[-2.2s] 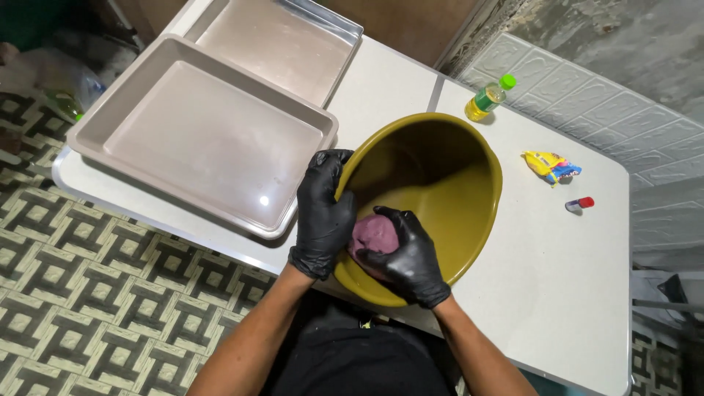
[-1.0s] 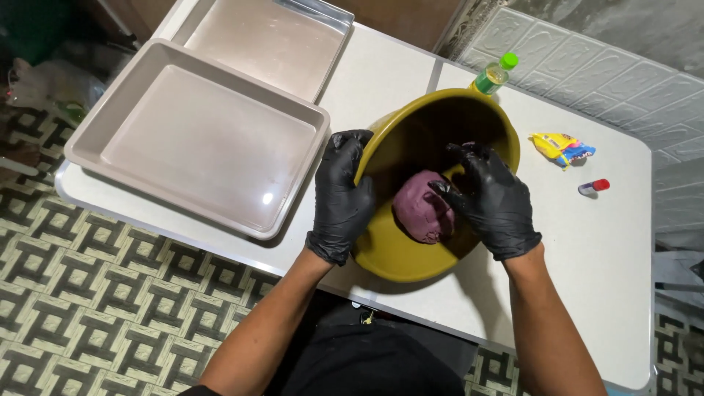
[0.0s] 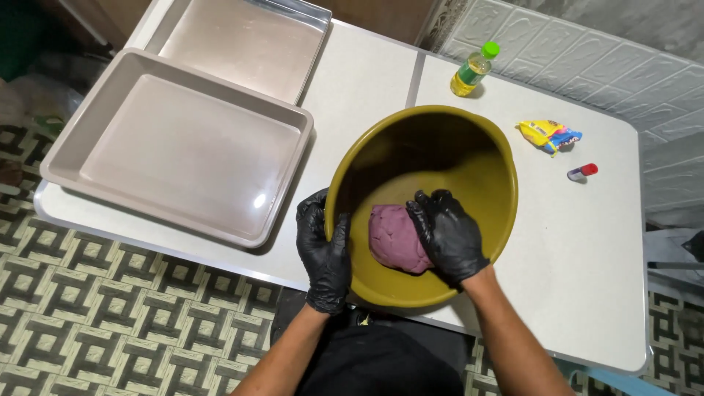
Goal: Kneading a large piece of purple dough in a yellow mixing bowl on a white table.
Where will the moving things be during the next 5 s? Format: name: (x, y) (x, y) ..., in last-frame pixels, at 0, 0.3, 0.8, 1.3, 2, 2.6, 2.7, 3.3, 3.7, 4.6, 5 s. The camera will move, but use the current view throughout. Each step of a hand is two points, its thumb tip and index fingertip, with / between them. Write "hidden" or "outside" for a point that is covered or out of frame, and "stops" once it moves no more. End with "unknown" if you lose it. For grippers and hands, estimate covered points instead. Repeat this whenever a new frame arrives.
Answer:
yellow mixing bowl: (421, 206) (422, 205) (425, 213) (423, 215) (421, 208) (447, 192) (449, 194) (478, 210) (440, 200) (424, 189) (415, 200)
purple dough ball: (399, 238) (374, 242) (377, 245) (377, 240) (457, 169) (440, 159) (442, 174) (428, 226) (431, 232) (394, 226) (392, 231)
left hand: (346, 210)/(339, 198) (346, 226)/(335, 211) (343, 237)/(334, 223) (350, 238)/(342, 223) (347, 205)/(354, 163) (378, 166)/(388, 138) (379, 167)/(390, 136) (407, 190)/(431, 150) (354, 202)/(362, 166) (353, 218)/(346, 200) (353, 185)/(329, 168)
right hand: (412, 211)/(418, 193) (382, 233)/(382, 203) (381, 245)/(399, 214) (361, 259)/(383, 210) (435, 198)/(471, 141) (426, 209)/(424, 158) (427, 233)/(430, 189) (410, 239)/(436, 209) (436, 218)/(460, 179) (412, 209)/(432, 173) (385, 255)/(403, 196)

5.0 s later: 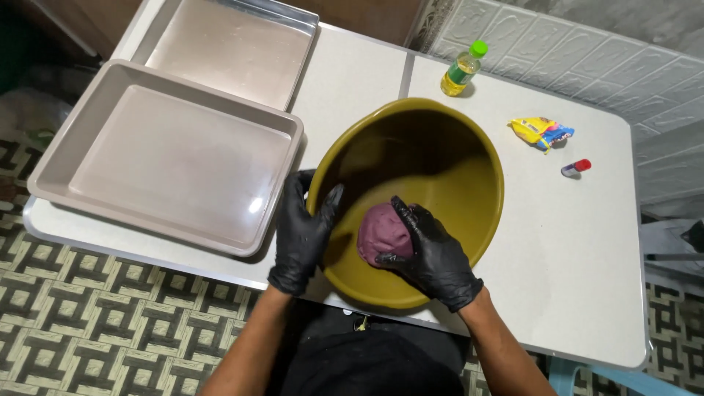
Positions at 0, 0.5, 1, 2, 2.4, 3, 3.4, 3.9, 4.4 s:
yellow mixing bowl: (406, 202) (420, 222) (425, 223) (433, 214) (417, 216) (409, 214) (426, 220) (444, 220) (446, 223)
purple dough ball: (385, 234) (408, 241) (406, 251) (391, 244) (419, 214) (417, 191) (431, 220) (423, 248) (409, 256)
left hand: (343, 189)/(319, 173) (354, 197)/(348, 170) (346, 234)/(332, 209) (356, 236)/(344, 208) (345, 215)/(339, 200) (335, 202)/(328, 190) (364, 200)/(355, 181) (376, 216)/(364, 191) (375, 222)/(364, 203)
right hand: (378, 258)/(395, 198) (391, 233)/(417, 194) (431, 226)/(440, 197) (383, 249)/(396, 220) (404, 233)/(422, 183) (423, 236)/(401, 198) (436, 201)/(426, 167) (412, 271)/(406, 231) (391, 263)/(410, 218)

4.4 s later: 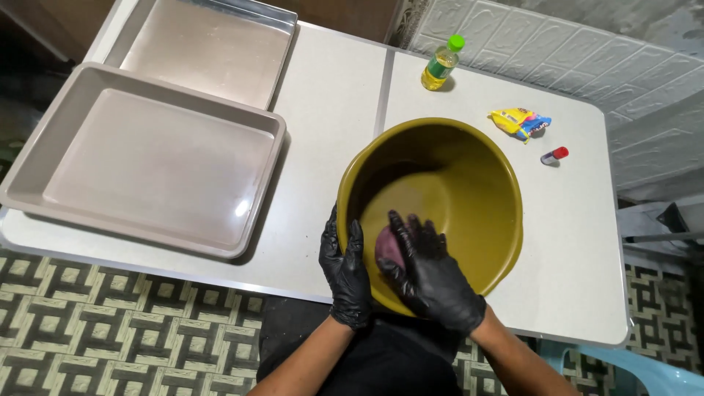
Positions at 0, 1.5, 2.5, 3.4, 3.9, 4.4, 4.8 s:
yellow mixing bowl: (429, 215) (422, 208) (421, 205) (412, 213) (413, 206) (419, 225) (421, 226)
purple dough ball: (395, 250) (393, 188) (367, 205) (372, 220) (362, 224) (367, 233) (366, 241)
left hand: (360, 218)/(348, 199) (357, 197)/(350, 189) (354, 194)/(345, 179) (339, 192)/(337, 182) (335, 187)/(334, 179) (351, 188)/(347, 179) (347, 194)/(346, 189)
right hand: (378, 257)/(395, 212) (408, 203)/(394, 155) (371, 259)/(348, 220) (391, 207)/(379, 172) (360, 251)/(363, 197) (361, 264)/(362, 190) (360, 275)/(353, 215)

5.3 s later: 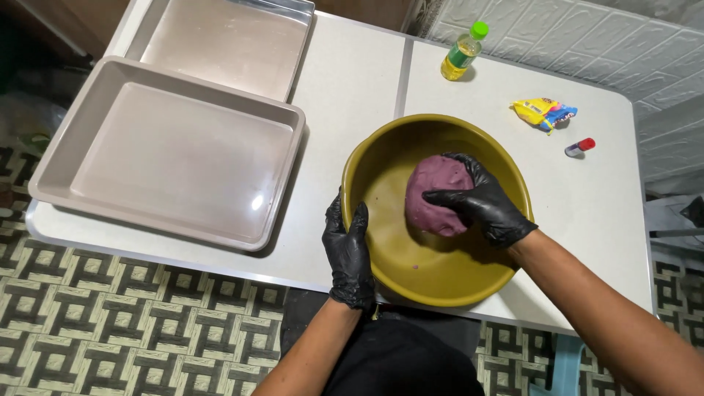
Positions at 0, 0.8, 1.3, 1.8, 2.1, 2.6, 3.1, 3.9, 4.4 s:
yellow mixing bowl: (437, 209) (431, 200) (435, 217) (436, 202) (430, 195) (428, 180) (420, 171) (427, 174) (425, 177)
purple dough ball: (438, 195) (373, 184) (399, 241) (379, 202) (380, 194) (404, 169) (386, 198) (395, 201) (381, 208)
left hand: (370, 200)/(358, 189) (365, 194)/(349, 179) (359, 206)/(348, 189) (369, 194)/(355, 181) (361, 176)/(349, 165) (350, 178)/(338, 165) (349, 174)/(335, 157) (352, 178)/(337, 158) (352, 179)/(338, 159)
right hand: (418, 200)/(438, 158) (361, 213)/(367, 163) (450, 282)/(411, 257) (382, 241)/(359, 190) (376, 214)/(368, 163) (393, 175)/(404, 133) (372, 210)/(378, 164) (415, 189)/(410, 150) (375, 220)/(382, 177)

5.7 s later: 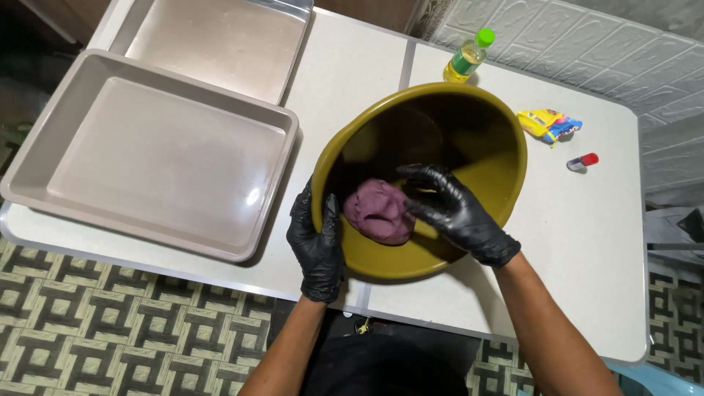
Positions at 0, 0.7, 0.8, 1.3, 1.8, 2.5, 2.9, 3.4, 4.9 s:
yellow mixing bowl: (418, 180) (433, 189) (443, 180) (421, 172) (435, 181) (430, 182) (431, 181) (425, 176) (450, 177)
purple dough ball: (380, 211) (407, 209) (417, 202) (443, 165) (394, 211) (438, 187) (389, 214) (404, 204) (411, 213)
left hand: (337, 199)/(321, 179) (347, 195)/(333, 177) (348, 195)/(332, 177) (343, 197)/(328, 177) (354, 205)/(343, 181) (347, 204)/(334, 186) (347, 209)/(330, 192) (341, 202)/(327, 186) (371, 194)/(361, 171)
right hand: (403, 212)/(403, 168) (403, 192)/(419, 170) (411, 186)/(431, 167) (445, 176)/(497, 157) (376, 209)/(398, 183) (455, 162)/(469, 155) (394, 209)/(412, 182) (394, 200)/(408, 171) (422, 203)/(439, 172)

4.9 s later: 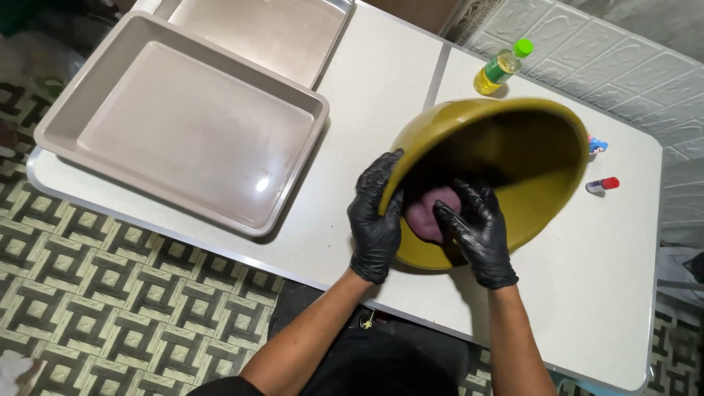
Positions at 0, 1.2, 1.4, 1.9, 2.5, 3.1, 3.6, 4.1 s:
yellow mixing bowl: (482, 179) (490, 182) (488, 180) (488, 184) (468, 189) (518, 200) (499, 181) (469, 181)
purple dough ball: (431, 213) (513, 190) (441, 205) (427, 209) (480, 198) (453, 245) (425, 221) (424, 214)
left hand: (398, 188)/(394, 163) (404, 182)/(399, 156) (405, 181)/(400, 154) (414, 181)/(410, 154) (389, 186)/(380, 158) (449, 203)/(475, 171) (434, 178)/(432, 143) (400, 175)/(390, 145)
right hand: (444, 206)/(465, 176) (529, 181)/(553, 166) (445, 213)/(471, 188) (407, 221)/(438, 185) (490, 187)/(512, 178) (465, 222)/(487, 220) (418, 211)/(437, 192) (417, 207)/(442, 182)

